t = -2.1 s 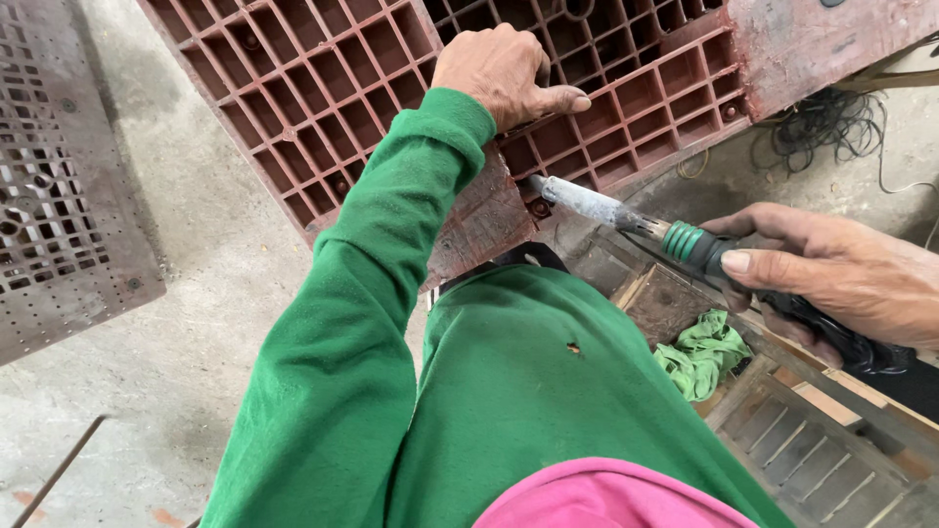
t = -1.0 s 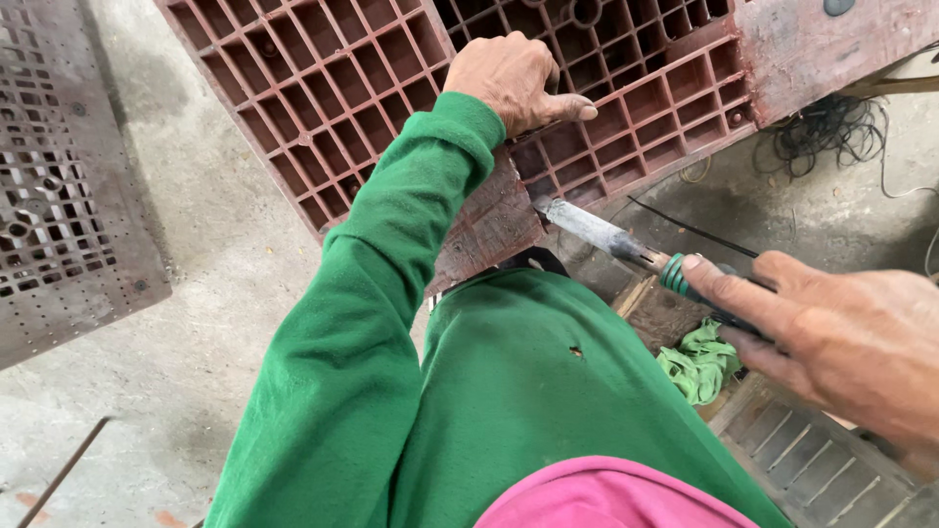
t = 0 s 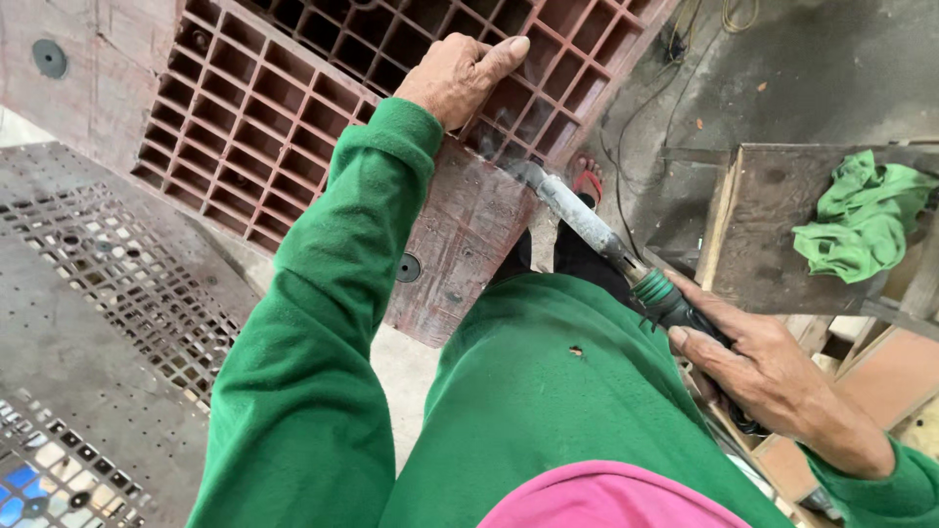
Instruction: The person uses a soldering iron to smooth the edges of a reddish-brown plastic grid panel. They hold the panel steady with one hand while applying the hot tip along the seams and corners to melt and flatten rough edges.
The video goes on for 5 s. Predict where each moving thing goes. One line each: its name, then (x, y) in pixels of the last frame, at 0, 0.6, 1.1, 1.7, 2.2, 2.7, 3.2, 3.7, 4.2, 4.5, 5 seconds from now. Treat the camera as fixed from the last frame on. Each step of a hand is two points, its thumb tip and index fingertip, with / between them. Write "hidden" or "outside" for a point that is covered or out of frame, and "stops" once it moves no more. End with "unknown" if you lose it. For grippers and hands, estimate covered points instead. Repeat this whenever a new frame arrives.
soldering iron with green and black handle: (644, 282) (635, 269) (636, 271) (643, 275) (619, 297) (620, 296) (623, 292) (626, 287) (671, 312) (657, 321) (663, 297)
left hand: (521, 49)/(488, 90) (520, 50)/(497, 66) (521, 53)/(496, 68) (527, 57)/(498, 72) (534, 57)/(506, 76) (535, 64)/(509, 77) (532, 62)/(503, 79) (533, 60)/(505, 83) (536, 56)/(505, 71) (534, 48)/(511, 57) (525, 33)/(502, 47)
right hand: (678, 342)/(666, 276) (670, 324)/(660, 274) (667, 325)/(660, 280) (682, 332)/(662, 292) (653, 352)/(637, 312) (649, 348)/(634, 315) (648, 347)/(638, 303) (662, 346)/(649, 302) (679, 388)/(693, 316) (666, 389)/(689, 329) (696, 354)/(695, 297)

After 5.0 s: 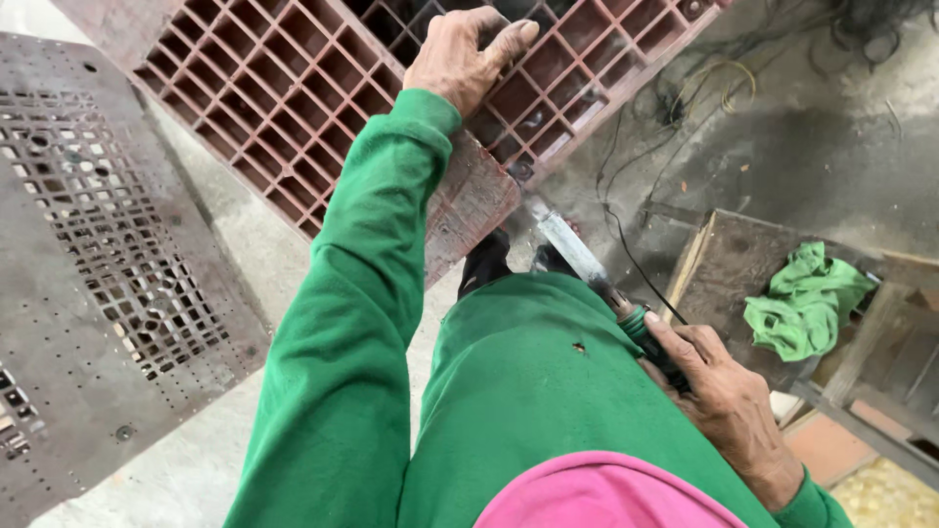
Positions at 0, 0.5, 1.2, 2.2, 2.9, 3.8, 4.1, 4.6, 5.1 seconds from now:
soldering iron with green and black handle: (624, 311) (666, 270) (654, 213) (642, 224) (638, 263) (630, 246) (641, 243) (642, 247) (654, 238)
left hand: (532, 31)/(510, 43) (402, 141)/(400, 139) (430, 173)/(416, 170) (527, 39)/(513, 26) (528, 32)/(509, 36) (527, 15)/(505, 30) (529, 24)/(506, 32) (526, 23)/(505, 37) (531, 29)/(511, 38)
right hand: (645, 370)/(653, 314) (703, 329)/(692, 267) (713, 263)/(685, 191) (692, 287)/(677, 215) (672, 325)/(672, 250) (660, 296)/(661, 231) (674, 279)/(676, 238) (671, 296)/(671, 236) (690, 285)/(688, 225)

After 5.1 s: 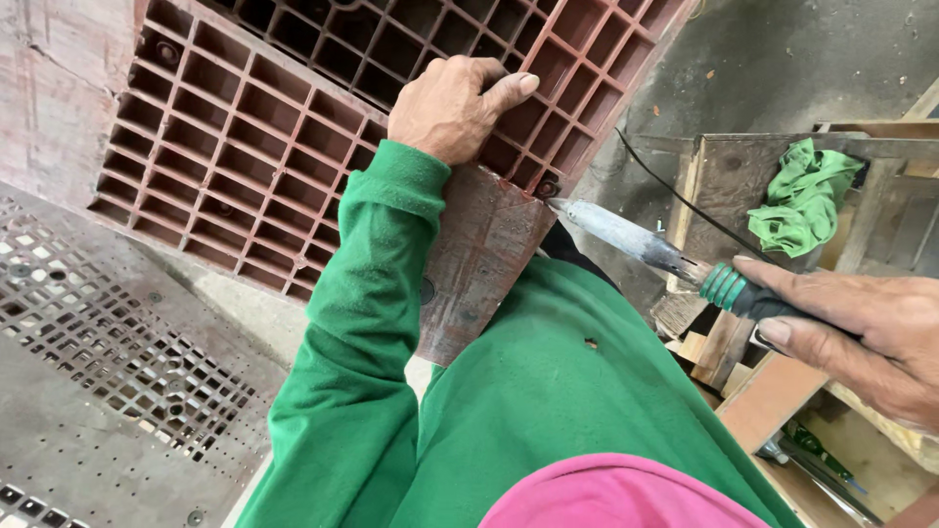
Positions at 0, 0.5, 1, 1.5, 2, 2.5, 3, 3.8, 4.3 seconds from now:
soldering iron with green and black handle: (709, 279) (703, 276) (696, 304) (657, 334) (653, 339) (663, 351) (647, 349) (649, 341) (615, 336)
left hand: (534, 83)/(505, 82) (534, 86)/(508, 87) (532, 90)/(507, 90) (535, 85)/(504, 94) (534, 86)/(502, 99) (532, 88)/(500, 100) (533, 90)/(499, 101) (533, 77)/(501, 85) (513, 74)/(478, 86)
right hand: (762, 331)/(742, 258) (758, 334)/(736, 252) (768, 354)/(742, 309) (689, 391)/(679, 335) (691, 396)/(684, 339) (707, 421)/(704, 358) (683, 414)/(677, 350) (693, 396)/(676, 346) (653, 384)/(634, 338)

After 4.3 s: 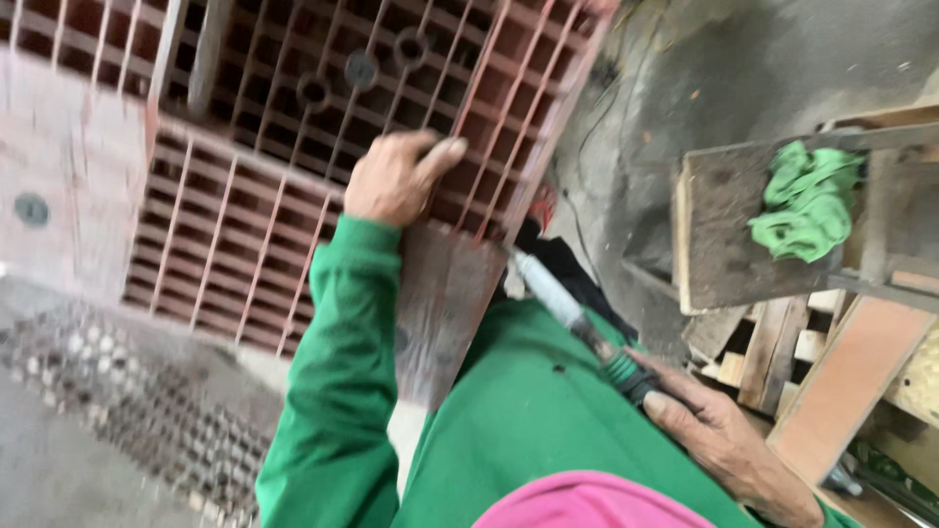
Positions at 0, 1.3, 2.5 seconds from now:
soldering iron with green and black handle: (612, 359) (683, 209) (772, 102)
left hand: (466, 142)/(445, 156) (559, 221)/(565, 192) outside
right hand: (654, 402)/(633, 360) (649, 273)/(658, 214) (744, 190)/(735, 128)

